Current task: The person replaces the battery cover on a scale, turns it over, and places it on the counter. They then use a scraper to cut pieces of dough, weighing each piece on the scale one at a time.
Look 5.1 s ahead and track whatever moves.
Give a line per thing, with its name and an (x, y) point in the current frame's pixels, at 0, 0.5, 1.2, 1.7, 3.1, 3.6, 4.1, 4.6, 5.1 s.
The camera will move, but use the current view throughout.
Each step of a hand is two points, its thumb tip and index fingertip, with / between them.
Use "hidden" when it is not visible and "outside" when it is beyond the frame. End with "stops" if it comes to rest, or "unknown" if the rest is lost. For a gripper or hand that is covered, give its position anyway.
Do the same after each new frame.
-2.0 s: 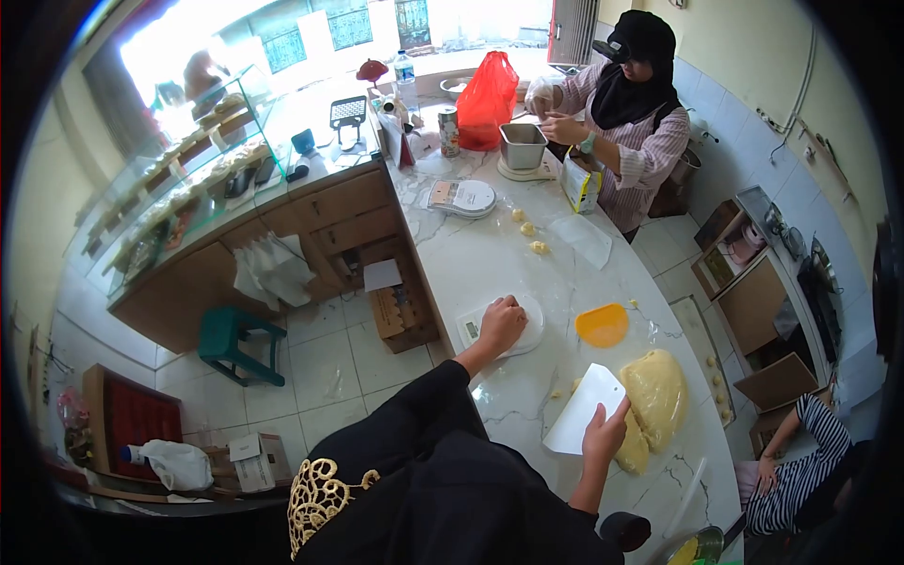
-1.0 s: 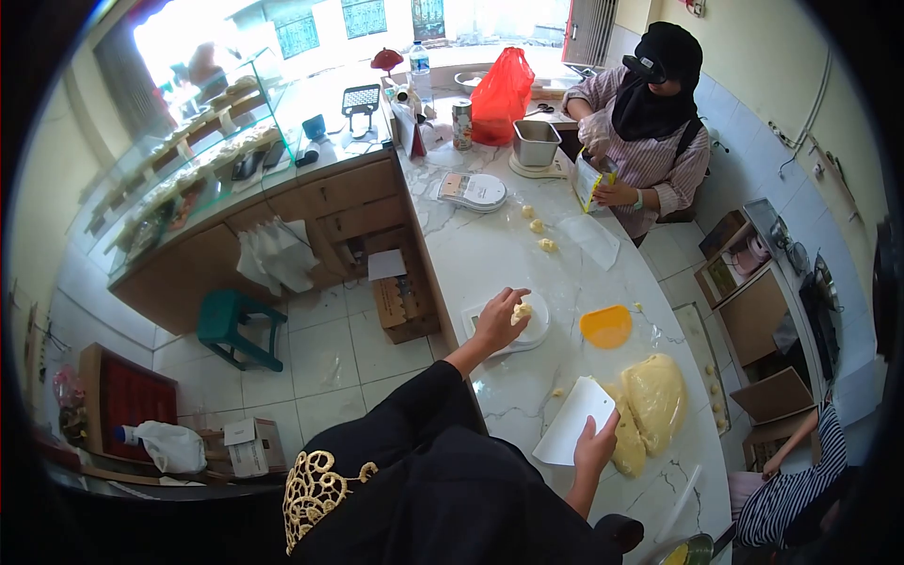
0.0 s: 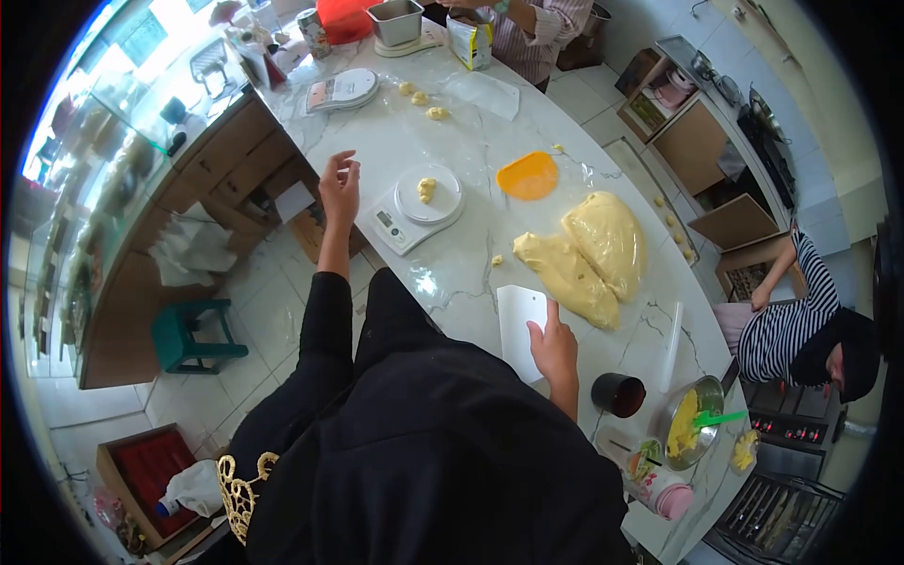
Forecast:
white plastic dough scraper: (527, 324) (523, 334) (529, 331) (540, 324) (543, 321) (547, 324) (550, 324) (546, 334) (548, 335)
small yellow dough piece: (427, 188) (427, 188) hidden hidden (457, 126) stops
small yellow dough piece: (497, 260) (497, 260) (497, 260) (497, 260) (497, 260) (497, 260) (486, 239) (474, 215) (461, 190)
left hand: (356, 158)/(353, 148) (405, 176)/(407, 158) (389, 129)/(388, 124) (415, 131)/(427, 114) (459, 125)/(461, 111) (445, 129)/(440, 133) (508, 264)/(526, 236) (498, 264)/(505, 255) (456, 191)/(459, 185)

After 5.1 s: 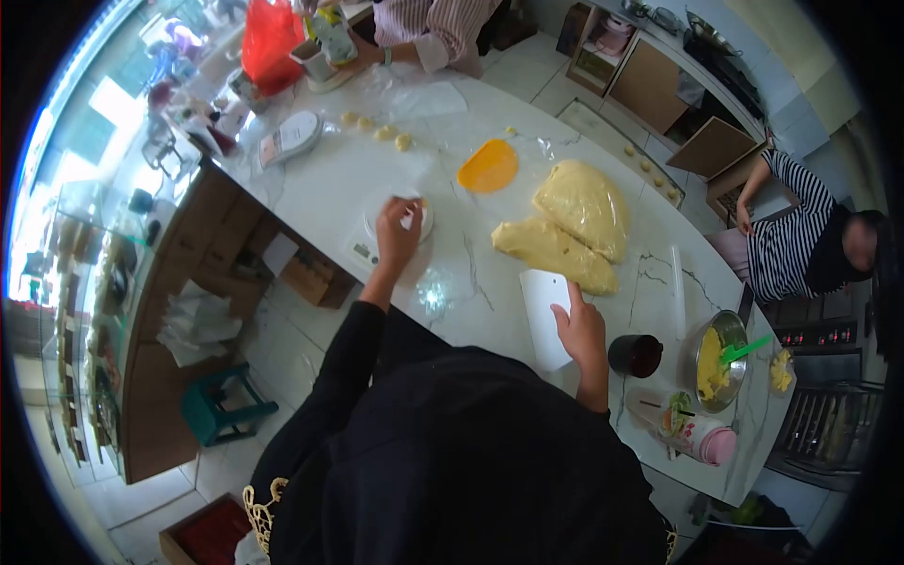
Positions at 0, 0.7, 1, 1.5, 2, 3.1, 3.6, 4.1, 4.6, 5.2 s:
white plastic dough scraper: (547, 318) (545, 318) (547, 321) (547, 321) (539, 294) (564, 275) (568, 289) (552, 287) (482, 288) (485, 289)
small yellow dough piece: (422, 203) hidden hidden hidden (398, 221) stops
left hand: (418, 205)/(419, 198) (388, 186)/(380, 176) (394, 202)/(389, 200) (417, 236)/(392, 169) (479, 252)/(470, 201) (490, 246)/(486, 229) (501, 241)/(500, 237) (507, 236)/(510, 238) (437, 252)/(435, 251) (393, 357)/(386, 372)
right hand: (553, 307)/(568, 273) (553, 307)/(567, 273) (556, 310)/(571, 276) (556, 309)/(570, 278) (546, 290)/(565, 261) (578, 270)/(602, 249) (580, 287)/(603, 268) (570, 285)/(584, 265) (494, 286)/(505, 253) (497, 285)/(507, 254)

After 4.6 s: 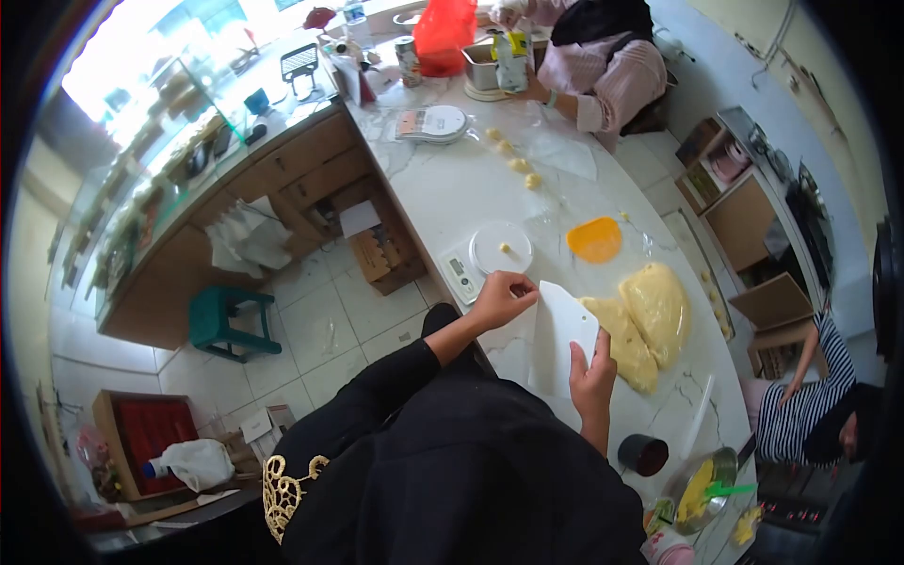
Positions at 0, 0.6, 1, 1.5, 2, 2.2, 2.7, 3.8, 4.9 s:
white plastic dough scraper: (564, 339) (564, 341) (605, 341) (586, 324) (583, 315) (590, 333) (592, 348) (599, 358) (584, 321)
left hand: (535, 291)/(531, 289) (435, 363)/(418, 373) (559, 338)/(573, 310) (568, 314)/(572, 299) (570, 302)/(567, 292) (545, 251)/(547, 243) (512, 245)/(511, 238) (575, 316)/(586, 292) (566, 309)/(567, 304)
right hand: (574, 342)/(595, 319) (576, 342)/(595, 320) (612, 339)/(633, 325) (588, 317)/(605, 301) (585, 299)/(600, 287) (599, 323)/(618, 310) (603, 340)/(622, 329) (609, 351)/(633, 338) (586, 316)/(604, 306)

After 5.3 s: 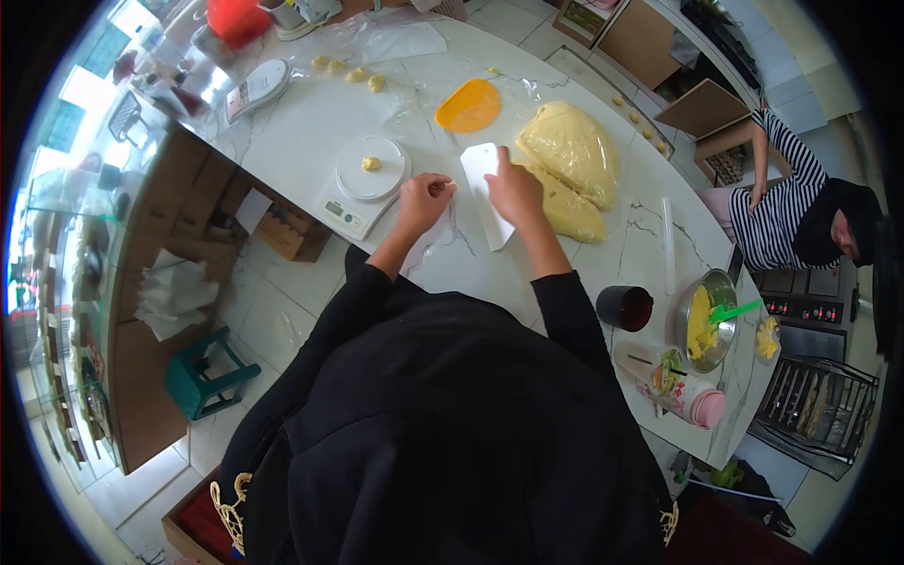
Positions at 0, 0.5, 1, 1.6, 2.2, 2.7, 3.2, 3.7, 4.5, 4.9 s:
white plastic dough scraper: (486, 195) (518, 224) (508, 224) (479, 205) (506, 213) (505, 219) (524, 226) (538, 234) (536, 237) (548, 232)
small yellow dough piece: (370, 164) (370, 164) (370, 164) (370, 164) (374, 166) (368, 167) (367, 164) (367, 164) (377, 162) (324, 112)
left hand: (452, 183)/(448, 179) (473, 198)/(471, 180) (478, 187)/(475, 173) (465, 193)/(464, 191) (371, 158)/(371, 154) (375, 162)/(366, 155) (317, 146)/(278, 131) (288, 157)/(255, 145) (376, 177)/(385, 159) (320, 101)/(322, 92)
right hand: (490, 174)/(500, 157) (527, 214)/(550, 189) (522, 211)/(536, 194) (473, 196)/(481, 175) (515, 201)/(532, 183) (515, 207)/(531, 188) (540, 216)/(554, 202) (554, 221)/(568, 209) (549, 227)/(566, 215) (559, 224)/(575, 214)

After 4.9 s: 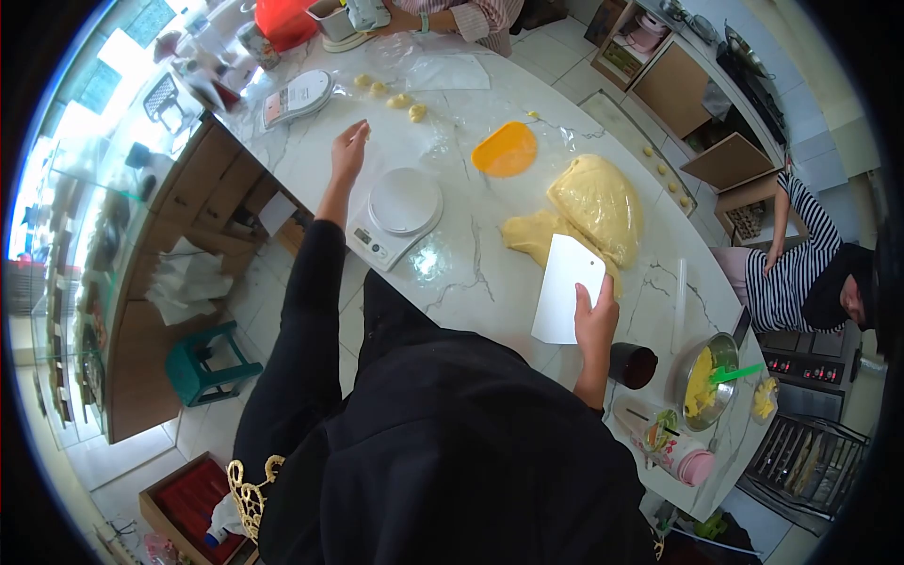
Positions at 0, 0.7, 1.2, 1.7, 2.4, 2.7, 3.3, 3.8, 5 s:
white plastic dough scraper: (568, 288) (569, 282) (536, 252) (510, 240) (547, 279) (555, 287) (562, 290) (567, 288) (535, 266)
small yellow dough piece: (363, 136) (397, 122) stops
small yellow dough piece: hidden hidden hidden (497, 236) (415, 205) stops
left hand: (360, 125)/(363, 115) (391, 126)/(384, 107) (505, 239)/(510, 209) (498, 239)/(499, 229) (408, 188)/(410, 176) (398, 140)/(394, 111) (370, 143)/(377, 115) (368, 154)/(377, 128) (515, 238)/(514, 212)
right hand: (579, 282)/(596, 274) (579, 276)/(595, 268) (540, 255)/(561, 240) (511, 243)/(525, 231) (560, 269)/(577, 262) (569, 278)/(584, 271) (575, 285)/(587, 281) (580, 283)/(594, 278) (538, 259)/(558, 246)

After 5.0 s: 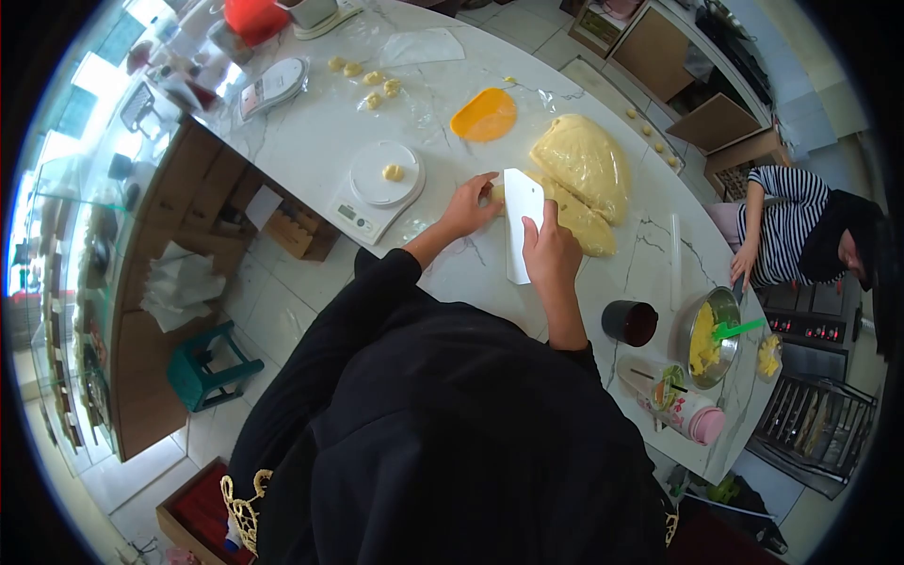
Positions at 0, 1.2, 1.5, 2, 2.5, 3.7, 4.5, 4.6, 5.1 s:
white plastic dough scraper: (523, 225) (520, 221) (531, 219) (527, 233) (498, 219) (536, 227) (533, 234) (532, 234) (504, 228)
left hand: (501, 201)/(497, 175) (397, 167)/(396, 161) (424, 167)/(396, 126) (497, 207)/(499, 184) (482, 204)/(482, 197) (407, 164)/(395, 141) (496, 199)/(493, 191) (491, 199)/(488, 192) (476, 206)/(475, 200)
right hand: (525, 217)/(545, 202) (527, 210)/(545, 200) (539, 211)/(561, 196) (531, 225)/(550, 214) (500, 218)/(517, 204) (546, 218)/(562, 209) (541, 226)/(557, 218) (539, 225)/(555, 217) (507, 216)/(525, 202)

